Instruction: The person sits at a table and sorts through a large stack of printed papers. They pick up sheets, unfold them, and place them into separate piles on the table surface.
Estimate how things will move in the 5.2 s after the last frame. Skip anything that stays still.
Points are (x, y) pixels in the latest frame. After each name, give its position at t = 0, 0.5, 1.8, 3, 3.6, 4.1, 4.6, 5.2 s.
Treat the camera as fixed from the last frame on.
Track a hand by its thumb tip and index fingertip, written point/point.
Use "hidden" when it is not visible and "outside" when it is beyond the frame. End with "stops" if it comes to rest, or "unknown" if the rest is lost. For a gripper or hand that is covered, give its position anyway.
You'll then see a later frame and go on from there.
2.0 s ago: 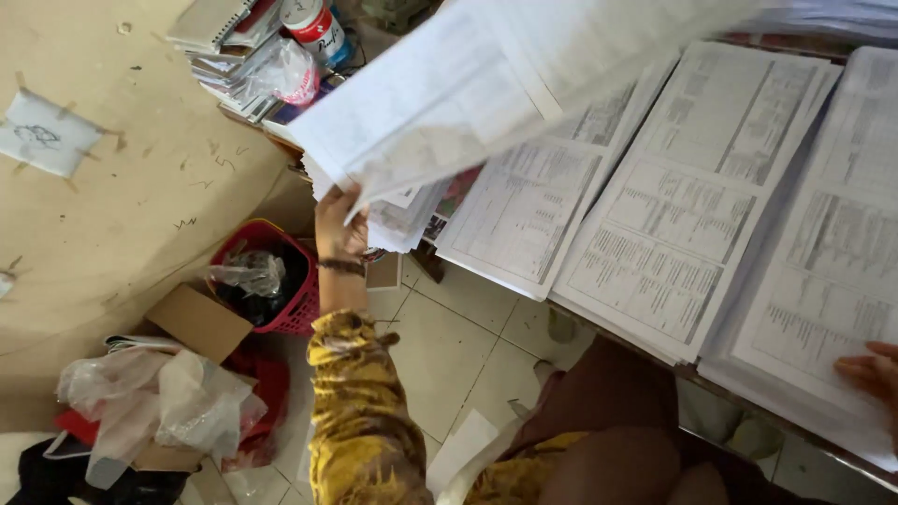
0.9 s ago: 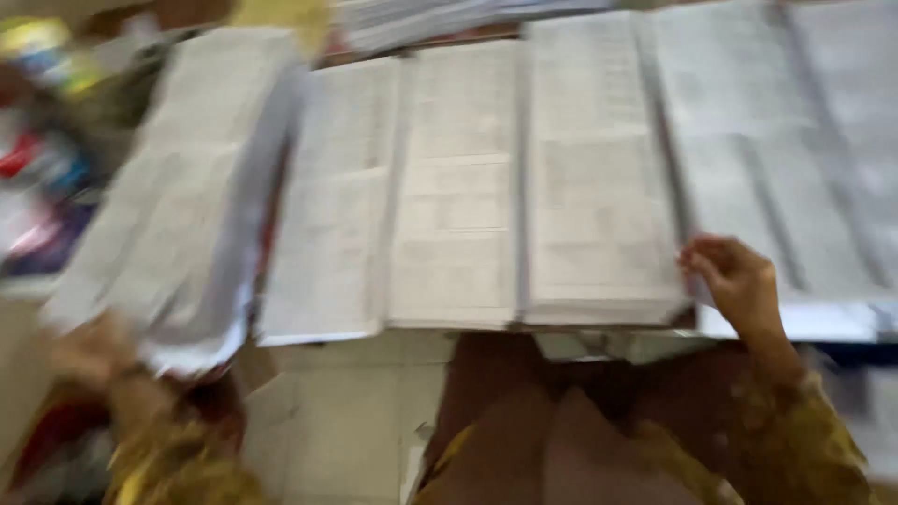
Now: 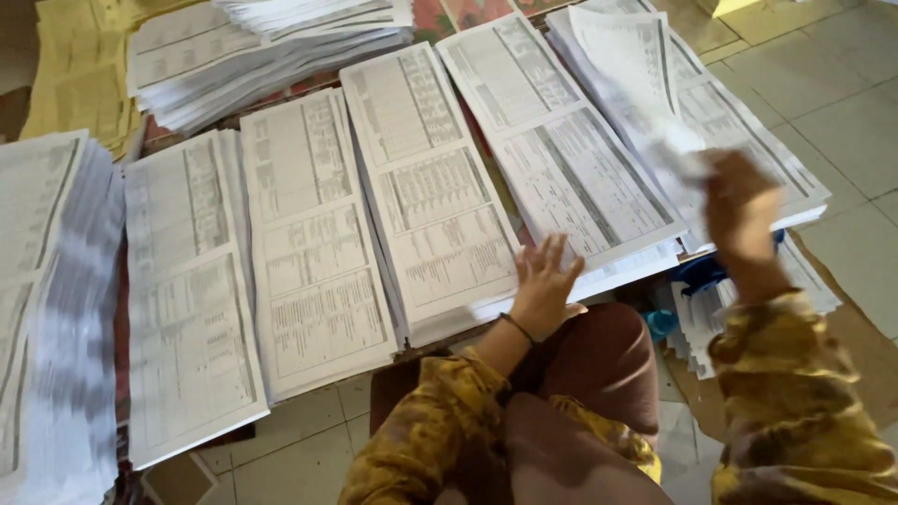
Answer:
set of long printed sheets: (645, 98) (539, 145) (401, 150) hidden (278, 276) (253, 302) (236, 325) (386, 331)
left hand: (580, 306)/(581, 261) (564, 264)/(565, 265) (336, 386)/(321, 358) (279, 382)/(280, 355) (255, 484)/(247, 466) (249, 479)/(252, 438) outside (146, 467)/(167, 441)
right hand: (721, 162)/(706, 160) (575, 277)/(564, 227) (470, 201)/(422, 184) unknown

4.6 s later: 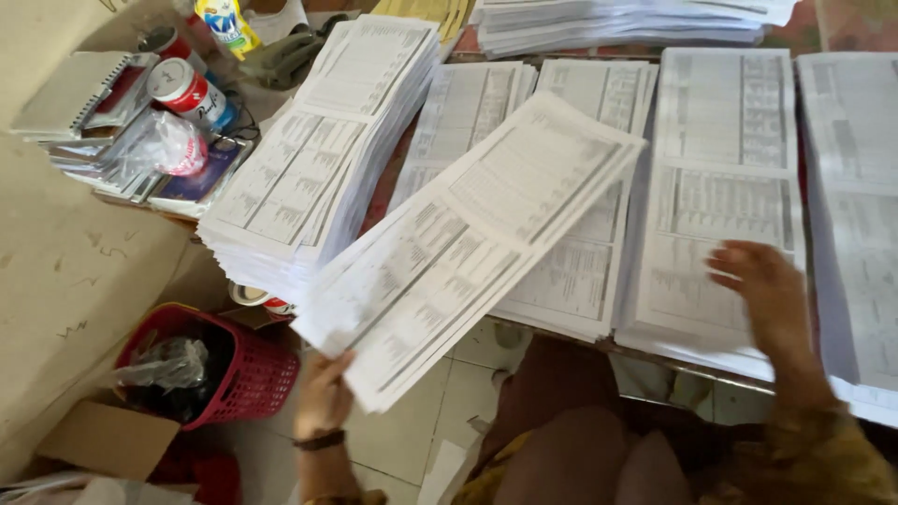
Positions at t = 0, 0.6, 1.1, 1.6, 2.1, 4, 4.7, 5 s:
set of long printed sheets: (477, 227) (596, 307) (589, 250) (561, 274) (558, 287) (469, 161) (335, 118) (337, 117)
left hand: (353, 350)/(358, 337) (391, 293)/(404, 284) (400, 251)/(390, 256) (392, 260)/(389, 249) (393, 262)/(396, 265) (303, 300)/(310, 289) (281, 251)/(255, 249) (279, 246)/(274, 243)
right hand: (733, 256)/(722, 250) outside (874, 303)/(872, 314) (794, 300)/(812, 276) (781, 306)/(792, 282) (770, 345)/(750, 299) (753, 294)/(747, 291) (747, 298)/(743, 292)

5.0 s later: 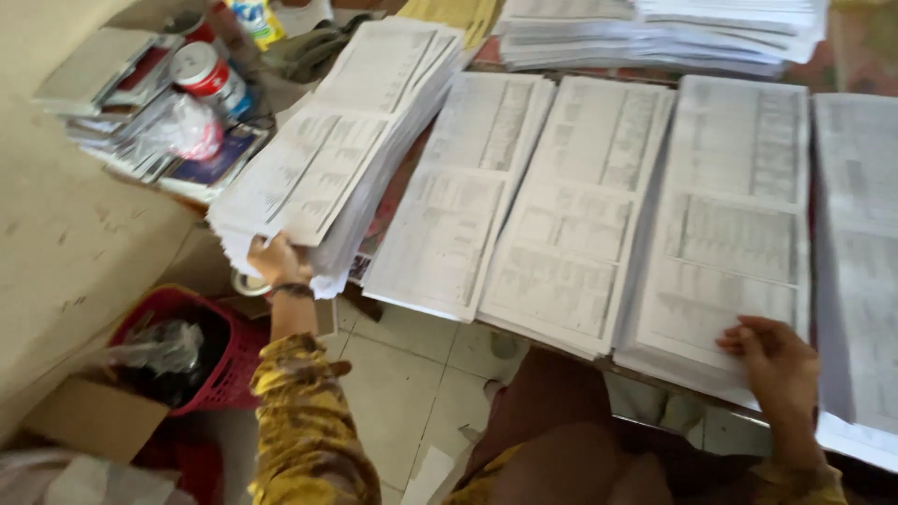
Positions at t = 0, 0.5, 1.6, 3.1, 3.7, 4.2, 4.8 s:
set of long printed sheets: hidden outside outside (832, 204) (630, 224) (598, 225) (554, 226)
left hand: (282, 239)/(278, 236) (379, 311)/(380, 300) (833, 454)/(869, 393) (534, 346)/(523, 285) (504, 329)/(481, 274) (445, 276)/(443, 259) (472, 374)/(437, 346)
right hand: (742, 329)/(738, 323) (724, 330)/(724, 323) outside outside (605, 284)/(604, 310) unknown

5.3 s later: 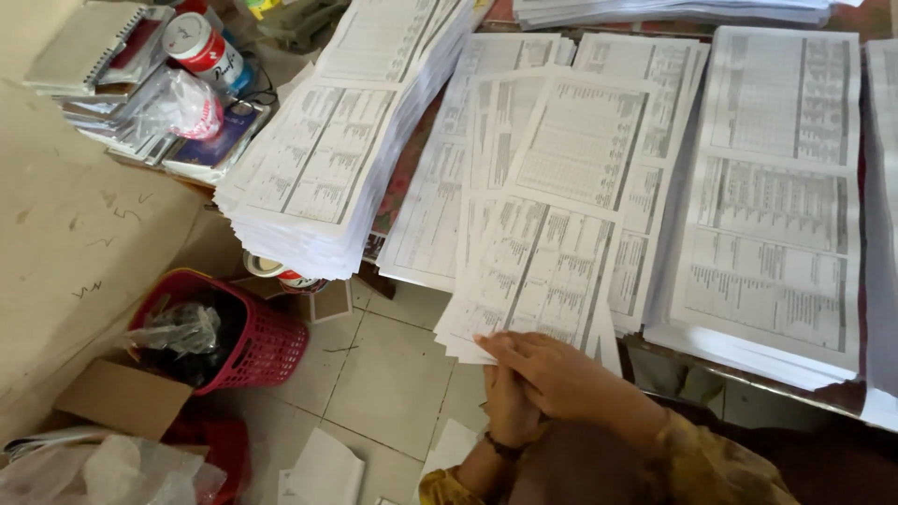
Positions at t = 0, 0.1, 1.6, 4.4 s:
set of long printed sheets: (558, 208) (561, 206) (588, 224) (483, 95)
left hand: (524, 355)/(513, 331) (505, 345)/(494, 318) (417, 224)/(414, 203) (290, 226)/(291, 210)
right hand: (517, 373)/(480, 334) (543, 367)/(516, 312) outside (768, 316)/(743, 306)

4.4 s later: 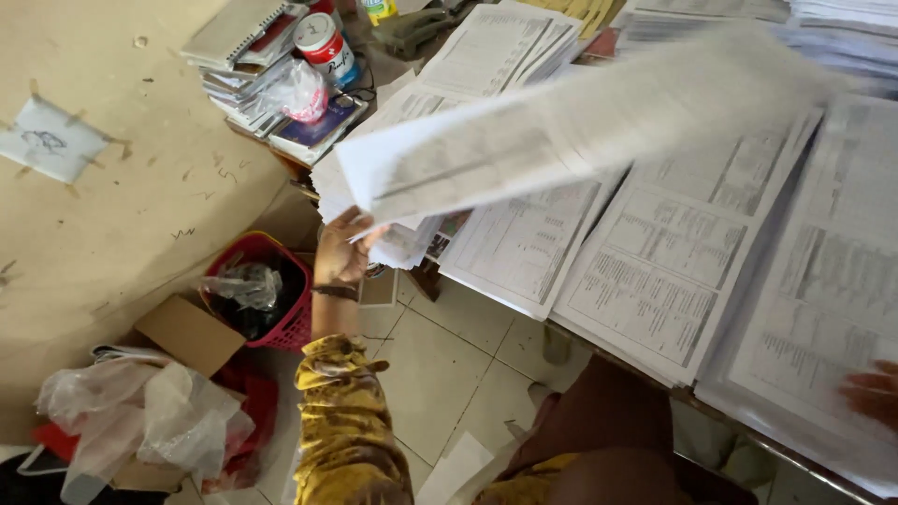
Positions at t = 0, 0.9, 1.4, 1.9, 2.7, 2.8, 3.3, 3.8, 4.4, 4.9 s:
set of long printed sheets: (575, 129) (440, 96) (441, 105) stops
set of long printed sheets: outside outside outside outside outside outside outside outside (673, 218) (782, 266)
left hand: (374, 218)/(377, 204) (346, 199)/(334, 190) (335, 221)/(331, 209) (737, 332)/(770, 321) outside outside (739, 408)/(743, 405) (579, 360)/(596, 324) (587, 347)/(584, 352) (502, 335)/(513, 302)
right hand: (848, 418)/(820, 401) (863, 394)/(853, 390) (885, 422)/(890, 410) outside outside outside (771, 429)/(775, 399) outside (598, 375)/(608, 356) (882, 309)/(896, 288)

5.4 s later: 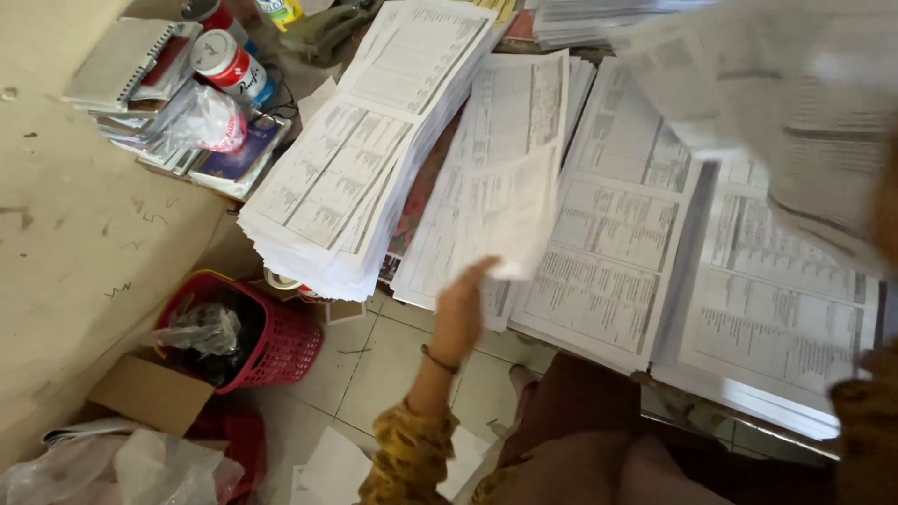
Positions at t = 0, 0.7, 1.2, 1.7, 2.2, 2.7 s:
set of long printed sheets: (772, 119) (556, 203) (546, 215) (549, 248) (650, 322) (656, 289)
left hand: (478, 282)/(496, 262) (454, 370)/(431, 363) (549, 385)/(511, 352) (375, 358)/(377, 337) (413, 284)/(426, 267) (437, 264)/(439, 248)
right hand: (850, 130)/(835, 130) (543, 351)/(504, 330) (501, 375)/(481, 334) (797, 279)/(794, 268) outside outside

